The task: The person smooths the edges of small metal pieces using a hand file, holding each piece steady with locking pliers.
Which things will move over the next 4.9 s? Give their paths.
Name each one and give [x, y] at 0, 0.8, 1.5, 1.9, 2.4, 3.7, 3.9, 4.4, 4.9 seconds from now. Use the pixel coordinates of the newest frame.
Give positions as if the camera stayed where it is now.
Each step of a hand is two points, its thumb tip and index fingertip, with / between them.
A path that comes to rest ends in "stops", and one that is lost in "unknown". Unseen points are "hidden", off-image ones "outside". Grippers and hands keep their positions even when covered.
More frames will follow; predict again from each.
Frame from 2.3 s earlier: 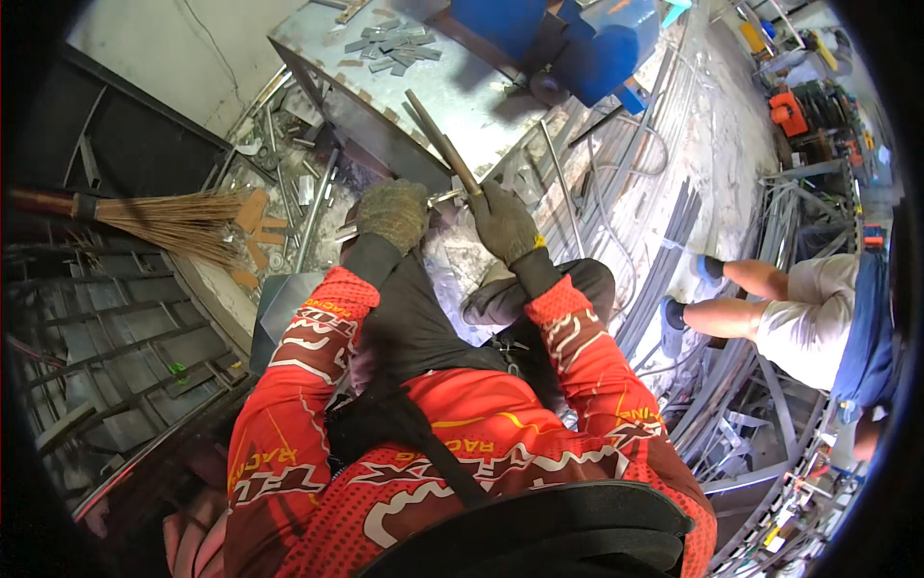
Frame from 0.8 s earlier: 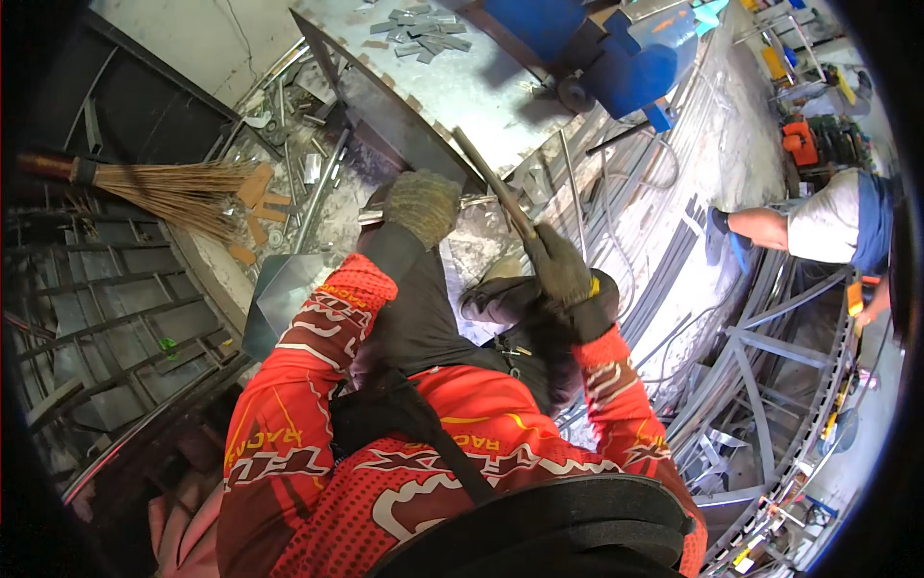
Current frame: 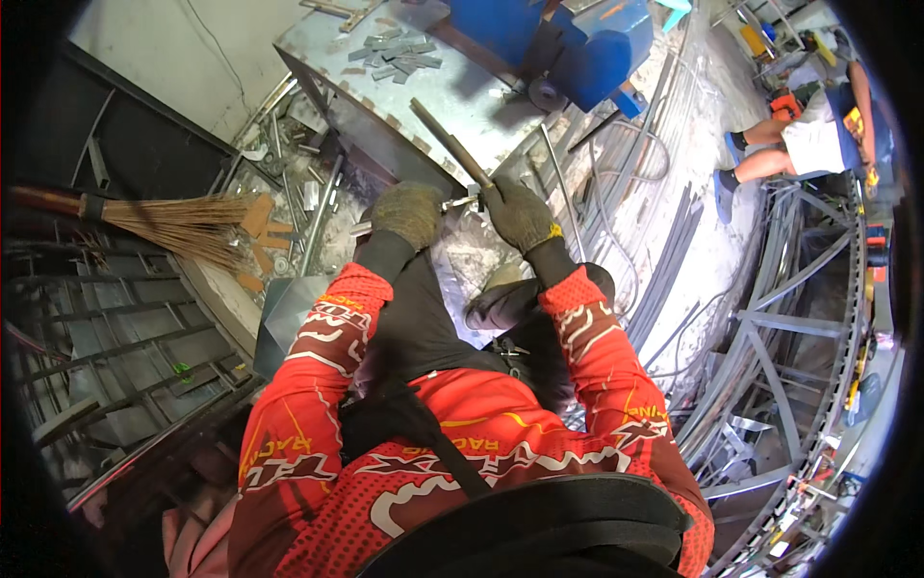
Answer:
long hand file: [453, 146] [475, 149] [467, 164] [460, 155] [468, 193] [474, 183] [484, 125] [484, 212] [472, 192]
right hand: [486, 187]/[495, 189] [500, 205]/[503, 213] [487, 221]/[497, 224] [484, 205]/[492, 207] [492, 243]/[498, 243] [496, 233]/[500, 240] [499, 196]/[501, 197] [510, 266]/[512, 273] [495, 248]/[502, 249]

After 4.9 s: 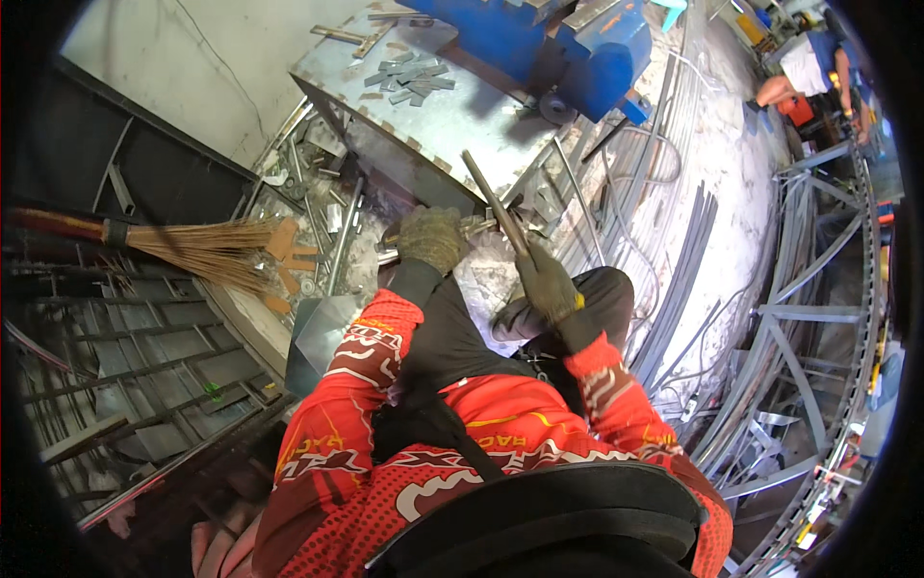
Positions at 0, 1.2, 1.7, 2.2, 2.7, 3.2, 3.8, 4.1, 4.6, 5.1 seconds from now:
long hand file: [495, 205] [493, 208] [518, 251] [487, 179] [549, 235] [543, 225] [547, 220] [545, 221] [552, 230] [532, 233]
steel locking pliers: [433, 238] [435, 236] [435, 238] [437, 235] [438, 220] [436, 216] [454, 188] [465, 188] [439, 199] [431, 224]
small flat metal piece: [492, 220] hidden [492, 215] [496, 212] [476, 194] [449, 152] [488, 133] [499, 129] [470, 174] [472, 195]
left hand: [458, 232]/[451, 223] [455, 237]/[447, 215] [460, 241]/[449, 216] [460, 242]/[449, 216] [451, 223]/[437, 210] [471, 207]/[453, 204] [493, 196]/[456, 163] [500, 197]/[464, 161] [469, 196]/[443, 201] [451, 225]/[430, 213]
right hand: [520, 257]/[527, 259] [515, 259]/[522, 264] [535, 302]/[532, 308] [503, 241]/[510, 238] [548, 293]/[546, 295] [539, 280]/[535, 285] [537, 276]/[531, 283] [523, 291]/[530, 284] [547, 280]/[541, 290] [537, 291]/[538, 295]

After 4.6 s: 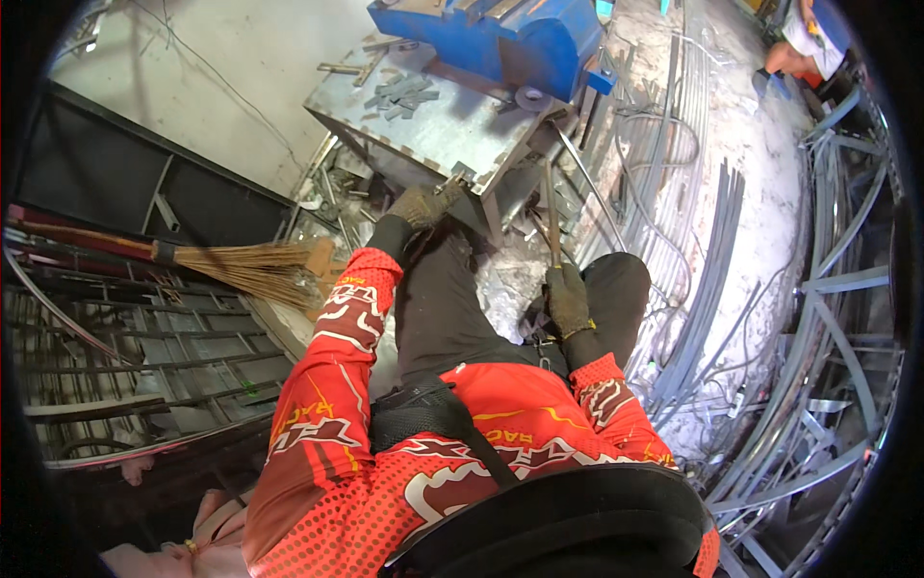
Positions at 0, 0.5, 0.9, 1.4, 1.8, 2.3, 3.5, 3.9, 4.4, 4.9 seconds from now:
long hand file: [553, 217] [535, 223] [521, 218] [478, 178] [494, 227] [487, 228] [473, 194] [485, 228] [478, 214] [469, 179]
steel locking pliers: [437, 198] [434, 222] [439, 229] [445, 234] [444, 236] [440, 236] stops
small flat metal piece: [463, 172] [468, 191] [468, 188] [468, 189] [467, 194] stops
left hand: [462, 191]/[444, 201] [450, 220]/[434, 213] [445, 238]/[428, 237] [451, 246]/[434, 242] [442, 250]/[433, 242] stops
right hand: [552, 266]/[550, 278] [545, 279]/[548, 283] [535, 273]/[540, 273] [499, 228]/[510, 230] [507, 275]/[516, 275] [499, 273]/[509, 273] [492, 247]/[502, 246] [499, 275]/[510, 274] [496, 267]/[507, 265] [490, 231]/[499, 230]

